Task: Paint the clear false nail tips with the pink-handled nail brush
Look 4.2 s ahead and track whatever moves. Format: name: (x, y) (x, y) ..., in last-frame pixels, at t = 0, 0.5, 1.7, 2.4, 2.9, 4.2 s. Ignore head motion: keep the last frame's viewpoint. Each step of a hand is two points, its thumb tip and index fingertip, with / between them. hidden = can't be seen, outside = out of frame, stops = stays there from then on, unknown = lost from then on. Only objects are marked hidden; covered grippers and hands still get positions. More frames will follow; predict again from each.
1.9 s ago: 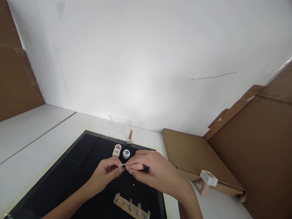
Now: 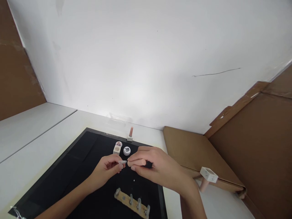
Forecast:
clear false nail tip on metal holder: (122, 162) (122, 165) (123, 163) (123, 164) (123, 168) (127, 176)
left hand: (124, 165)/(124, 170) (125, 166)/(124, 171) (125, 165)/(124, 171) (124, 166)/(125, 170) (124, 167)/(126, 171) (124, 171)/(127, 175)
right hand: (134, 164)/(127, 169) (133, 167)/(126, 172) (136, 164)/(136, 175) (138, 163)/(137, 173) (139, 162)/(132, 166) (138, 166)/(132, 174)

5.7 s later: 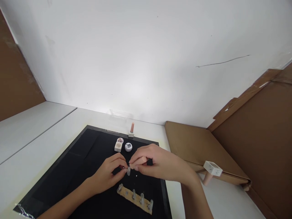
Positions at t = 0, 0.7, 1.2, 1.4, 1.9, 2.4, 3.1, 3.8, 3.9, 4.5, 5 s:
pink-handled nail brush: (138, 162) (149, 154) (165, 158) (165, 158) (166, 157) (161, 155) (160, 152) (158, 153) stops
clear false nail tip on metal holder: (129, 171) (127, 167) (119, 202) (127, 206) (127, 197) (128, 194) stops
clear false nail tip on metal holder: (134, 194) (134, 194) (134, 194) (134, 194) (134, 194) (134, 194) (134, 194) (134, 194) (134, 194) (133, 196) (135, 202)
left hand: (125, 167)/(128, 170) (126, 164)/(128, 169) (121, 202)/(122, 202) (128, 208)/(130, 205) (124, 199)/(127, 197) (123, 197)/(127, 193) (123, 197)/(127, 192) (125, 208)/(127, 199) (127, 208)/(129, 197) (128, 201)/(132, 192) (132, 204)/(137, 194)
right hand: (140, 165)/(132, 172) (144, 155)/(138, 156) (159, 159)/(150, 159) (160, 157)/(152, 161) (161, 157)/(152, 160) (156, 157)/(147, 156) (154, 153)/(149, 158) (153, 154)/(149, 161) (153, 155)/(149, 161) (153, 155)/(147, 159) (154, 157)/(144, 156)

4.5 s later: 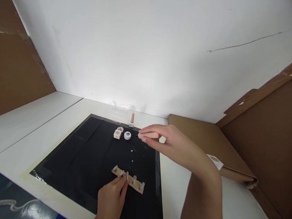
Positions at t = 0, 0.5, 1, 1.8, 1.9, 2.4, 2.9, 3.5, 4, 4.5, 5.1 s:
pink-handled nail brush: (148, 136) (148, 135) (143, 140) (152, 142) (152, 143) (160, 133) (161, 129) (157, 124) (154, 123) (153, 123) (133, 126)
clear false nail tip on metal holder: (127, 176) (125, 176) (132, 154) (134, 157) (134, 156) (136, 139) (134, 151) (131, 151) stops
white square nail polish bottle: (117, 134) (117, 134) (117, 134) (117, 134) (117, 134) (117, 134) (117, 134) (117, 134) (118, 133) (115, 125) (111, 121)
left hand: (123, 180)/(128, 174) (124, 180)/(130, 173) (127, 154)/(135, 149) (126, 155)/(137, 149) (126, 155)/(137, 149) (135, 139)/(141, 143) (132, 152)/(135, 156) (124, 152)/(130, 152) (116, 135)/(121, 130) (115, 124)/(115, 122) (108, 119)/(112, 120)
right hand: (144, 136)/(138, 140) (144, 136)/(135, 137) (133, 154)/(124, 139) (146, 147)/(132, 144) (146, 148)/(132, 145) (158, 139)/(141, 133) (160, 133)/(145, 126) (155, 127)/(143, 123) (152, 128)/(142, 123) (148, 124)/(140, 123) (129, 126)/(121, 123)

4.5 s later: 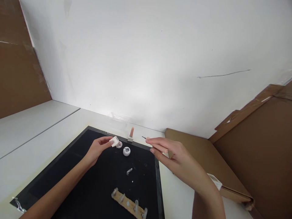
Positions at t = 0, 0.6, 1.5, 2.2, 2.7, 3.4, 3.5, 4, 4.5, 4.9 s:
pink-handled nail brush: (156, 145) (137, 147) (133, 147) (132, 147) (130, 149) (137, 147) stops
white square nail polish bottle: (115, 142) (111, 138) (110, 138) (110, 138) (109, 137) (111, 140) (111, 141) (114, 144) stops
left hand: (114, 141)/(114, 138) (110, 137)/(113, 137) (110, 140)/(115, 138) (110, 140)/(115, 137) (110, 140)/(115, 138) (113, 139)/(113, 140) (114, 140)/(113, 141) (117, 143)/(116, 142) stops
right hand: (151, 147)/(143, 144) (133, 148)/(124, 143) (130, 149)/(122, 148) (130, 149)/(120, 148) (130, 150)/(120, 150) (132, 146)/(127, 149) (132, 146)/(127, 148) (134, 147)/(130, 149) stops

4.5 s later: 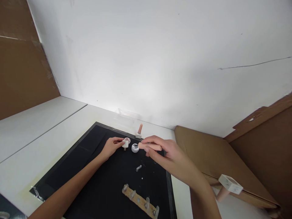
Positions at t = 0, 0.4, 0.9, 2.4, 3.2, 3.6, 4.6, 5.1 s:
pink-handled nail brush: (149, 147) (150, 146) (151, 146) (173, 158) (177, 162) (176, 164) (193, 165) (180, 170)
clear false nail tip on metal holder: (139, 168) (139, 168) (139, 168) (145, 144) (144, 146) (147, 147) stops
left hand: (125, 142)/(126, 140) (124, 142)/(125, 139) (136, 174)/(143, 158) (143, 148)/(143, 146) (140, 147)/(144, 149) (139, 147)/(144, 149) (138, 144)/(142, 149) (138, 143)/(144, 150)
right hand: (145, 146)/(141, 148) (147, 146)/(141, 147) (148, 145)/(141, 146) (163, 155)/(159, 158) (167, 156)/(159, 160) (167, 159)/(160, 162) (176, 156)/(170, 158) (168, 162)/(166, 166)

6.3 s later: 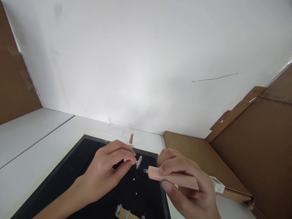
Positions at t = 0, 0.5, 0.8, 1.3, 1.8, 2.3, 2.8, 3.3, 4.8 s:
pink-handled nail brush: (172, 178) (173, 174) (171, 172) (174, 173) (171, 176) (169, 171) (171, 173) (166, 169) (163, 181)
clear false nail tip on metal holder: (139, 162) (138, 162) (137, 162) (140, 162) (138, 157) (140, 160) (137, 154) (139, 159) (136, 162)
left hand: (130, 157)/(137, 165) (129, 157)/(135, 161) (135, 160)/(136, 163) (134, 162)/(136, 165) (134, 158)/(136, 160) (134, 159)/(137, 163) (132, 156)/(135, 158) (133, 157)/(137, 158) (131, 155)/(133, 164)
right hand: (161, 177)/(160, 178) (161, 171)/(160, 169) (161, 168)/(160, 168) (162, 168)/(161, 163) (162, 171)/(158, 170) (160, 171)/(158, 167) (162, 169)/(157, 167) (157, 167)/(155, 163) (155, 176)/(151, 184)

